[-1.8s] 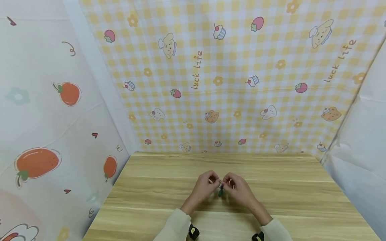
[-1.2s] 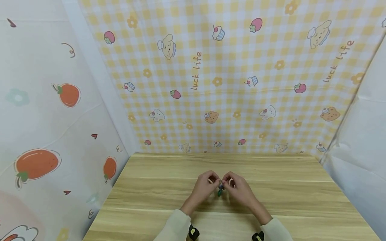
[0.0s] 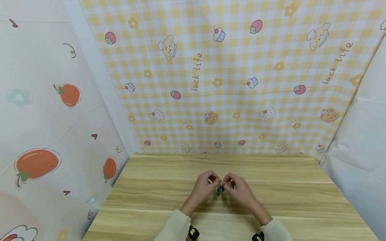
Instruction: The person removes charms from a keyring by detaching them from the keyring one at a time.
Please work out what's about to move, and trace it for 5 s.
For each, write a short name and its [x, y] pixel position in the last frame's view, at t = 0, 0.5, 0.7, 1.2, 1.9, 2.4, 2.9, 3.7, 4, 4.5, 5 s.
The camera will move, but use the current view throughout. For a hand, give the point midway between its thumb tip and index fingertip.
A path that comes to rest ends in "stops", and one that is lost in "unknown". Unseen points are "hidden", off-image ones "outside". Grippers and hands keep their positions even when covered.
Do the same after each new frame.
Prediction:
blue charm with clasp: [223, 189] [223, 188] [222, 188] [223, 188] [221, 185] [222, 185] [222, 186] [222, 188] [224, 186] [231, 183] [241, 178]
right hand: [222, 185] [221, 183] [222, 184] [222, 185] [221, 185] [221, 186] [221, 187] [223, 185] [225, 183] [232, 179] [243, 173]

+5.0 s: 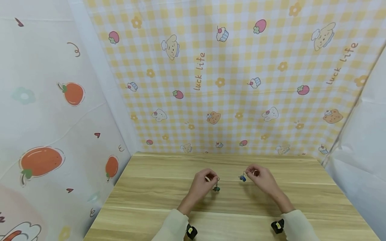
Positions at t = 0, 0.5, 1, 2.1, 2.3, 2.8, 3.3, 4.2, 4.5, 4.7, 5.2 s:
blue charm with clasp: [242, 178] [253, 177] [262, 175] [271, 176] stops
right hand: [245, 174] [256, 172] [265, 170] [282, 176] [283, 178] [284, 178] [283, 177] [234, 180] [220, 185] [217, 186] [215, 186]

